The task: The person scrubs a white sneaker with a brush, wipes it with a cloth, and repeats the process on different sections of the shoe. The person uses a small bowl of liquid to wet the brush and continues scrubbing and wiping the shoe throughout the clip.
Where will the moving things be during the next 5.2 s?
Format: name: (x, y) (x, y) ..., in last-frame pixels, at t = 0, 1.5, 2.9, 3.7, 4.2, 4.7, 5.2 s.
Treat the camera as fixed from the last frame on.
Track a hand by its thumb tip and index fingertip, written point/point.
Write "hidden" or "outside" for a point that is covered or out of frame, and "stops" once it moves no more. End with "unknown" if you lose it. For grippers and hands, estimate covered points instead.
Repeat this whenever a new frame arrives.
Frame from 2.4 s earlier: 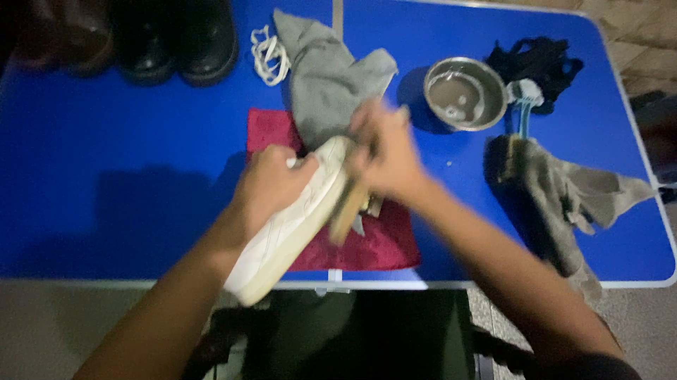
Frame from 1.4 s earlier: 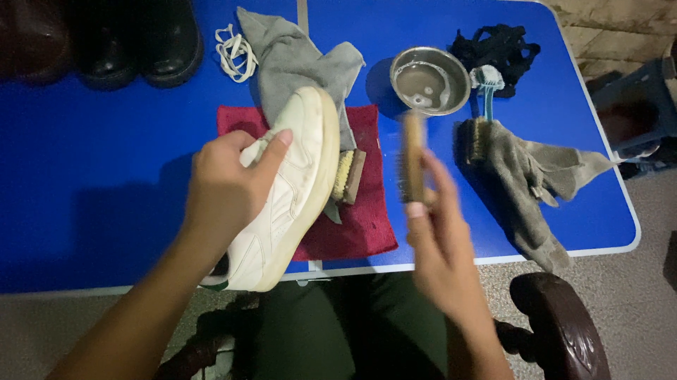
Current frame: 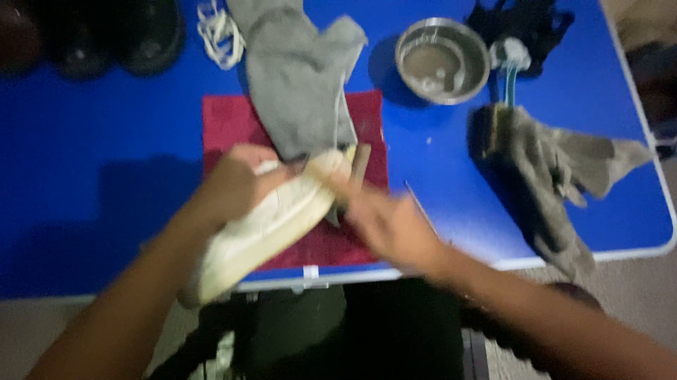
white sneaker: (267, 227) (264, 220) (273, 223) (278, 223) stops
long wooden brush: (354, 197) (302, 245) (314, 220) (324, 222) (332, 203) (336, 223) (316, 252)
left hand: (295, 168)/(280, 181) (293, 161)/(277, 177) (287, 148)/(281, 175) stops
right hand: (351, 213)/(332, 182) (314, 267)/(293, 234) (329, 229)/(320, 214) (320, 188)/(334, 172) (341, 163)/(360, 161) (312, 177)/(348, 183) (300, 195)/(332, 211)

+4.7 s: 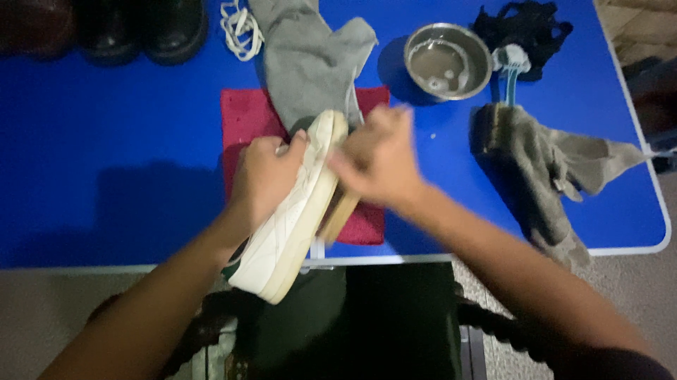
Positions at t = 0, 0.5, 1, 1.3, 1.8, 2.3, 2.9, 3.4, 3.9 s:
long wooden brush: (347, 203) (327, 227) (332, 225) (326, 224) (326, 225) (399, 115) (333, 155) (332, 196) (411, 116)
left hand: (302, 133)/(292, 158) (302, 133)/(294, 158) (305, 136)/(287, 153) (296, 135)/(287, 157) (299, 135)/(290, 156) (292, 138)/(280, 174) (295, 141)/(288, 167) (301, 141)/(286, 158) (298, 138)/(287, 162)
right hand: (327, 158)/(359, 167) (316, 173)/(344, 190) (316, 170)/(342, 186) (304, 178)/(343, 188) (309, 177)/(352, 192) (420, 74)/(406, 123) (358, 179)/(337, 153) (361, 214)/(352, 217) (436, 136)/(414, 108)

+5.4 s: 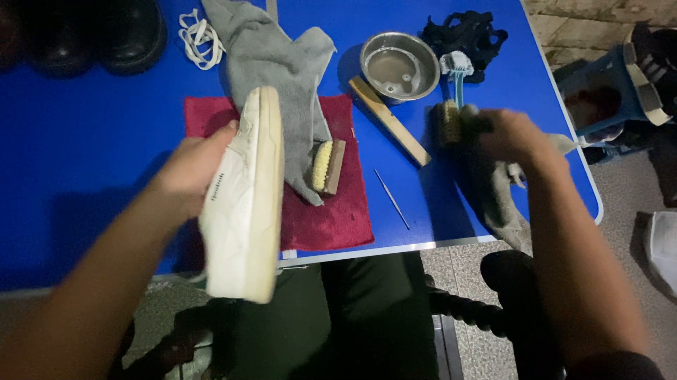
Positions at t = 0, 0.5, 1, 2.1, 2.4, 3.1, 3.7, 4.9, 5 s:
white sneaker: (245, 197) (266, 204) (265, 213) (267, 212) (264, 208) (280, 202) (290, 212) (255, 195) (253, 196)
brownish-grey wiping cloth: (506, 185) (447, 137) (302, 169) (270, 206) (255, 218) (297, 246) (358, 208) (387, 216) (389, 217)
left hand: (237, 128)/(246, 156) (249, 128)/(244, 173) (243, 130)/(254, 169) (251, 133)/(251, 178) (248, 135)/(251, 177) (270, 125)/(242, 169) (292, 163)/(249, 203) (311, 215)/(261, 235) (313, 217)/(263, 237)
right hand: (477, 142)/(473, 122) (486, 68)/(450, 33) (300, 166)/(267, 142) (335, 214)/(301, 153) (290, 285)/(265, 244) (359, 221)/(356, 188) (375, 120)/(358, 85) (366, 173)/(351, 160) (363, 172)/(347, 162)

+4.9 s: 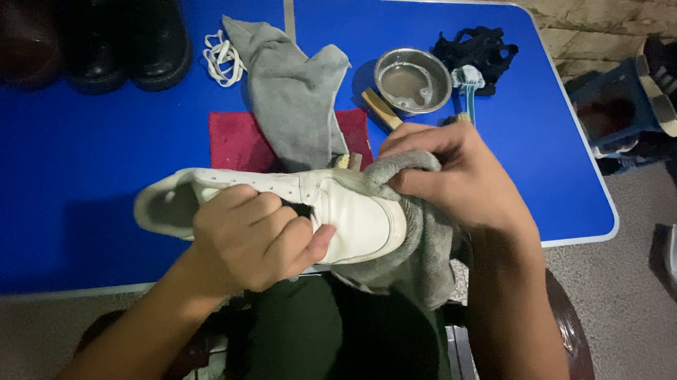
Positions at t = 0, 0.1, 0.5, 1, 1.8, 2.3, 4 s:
white sneaker: (284, 206) (282, 206) (287, 216) (330, 273) (330, 202) (301, 184) (290, 163)
brownish-grey wiping cloth: (415, 227) (419, 226) (428, 213) (303, 183) (376, 162) (367, 212) hidden
left hand: (335, 224)/(288, 243) (336, 227)/(290, 245) (346, 256)/(303, 263) (358, 319)/(321, 311) (353, 237)/(324, 201) (289, 161)/(295, 168) (273, 128)/(282, 152)
right hand: (386, 185)/(372, 174) (383, 185)/(369, 175) (373, 193)/(355, 182) (287, 210)/(272, 202) (352, 176)/(353, 172) (405, 146)/(421, 115) unknown

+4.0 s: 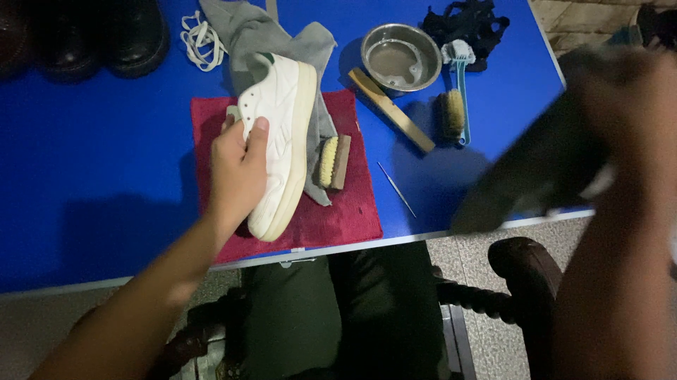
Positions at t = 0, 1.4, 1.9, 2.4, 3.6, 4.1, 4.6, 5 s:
white sneaker: (275, 148) (265, 146) (266, 145) (266, 144) (284, 147) (288, 149) stops
brown block brush with yellow bristles: (334, 161) (405, 62) (400, 38) outside (316, 137) (318, 153) (318, 161) (312, 169)
left hand: (255, 112)/(266, 137) (262, 129)/(258, 117) (261, 128)/(259, 118) (258, 128)/(258, 118) (289, 129)/(283, 145) (293, 128)/(285, 143) (287, 126)/(284, 139) (290, 132)/(286, 132)

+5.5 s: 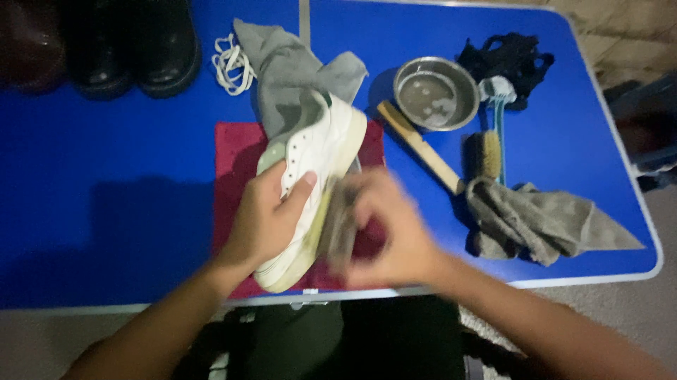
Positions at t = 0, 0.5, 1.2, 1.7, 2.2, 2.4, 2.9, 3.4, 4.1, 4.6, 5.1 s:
white sneaker: (315, 188) (319, 196) (323, 203) (321, 194) (318, 197) (297, 181) (311, 183) (305, 181) (299, 182) (297, 186) (297, 180)
brown block brush with yellow bristles: (338, 225) (353, 204) (326, 262) (320, 272) (333, 277) (358, 201) (341, 229) (325, 248) (317, 256) (329, 225) (322, 222)
left hand: (309, 173)/(314, 168) (317, 171)/(323, 174) (325, 174)/(323, 192) (325, 180)/(321, 195) (316, 176)/(309, 184) (300, 164)/(292, 183) (310, 177)/(300, 190) (297, 166)/(296, 177) (287, 159)/(292, 173) (279, 157)/(290, 166) (279, 153)/(293, 161)
right hand: (335, 260)/(367, 222) (343, 246)/(376, 204) (329, 298)/(362, 247) (324, 303)/(355, 258) (327, 312)/(362, 266) (344, 251)/(381, 215) (330, 266)/(365, 230) (320, 288)/(351, 243) (322, 294)/(352, 244) (322, 262)/(358, 220) (312, 274)/(353, 228)

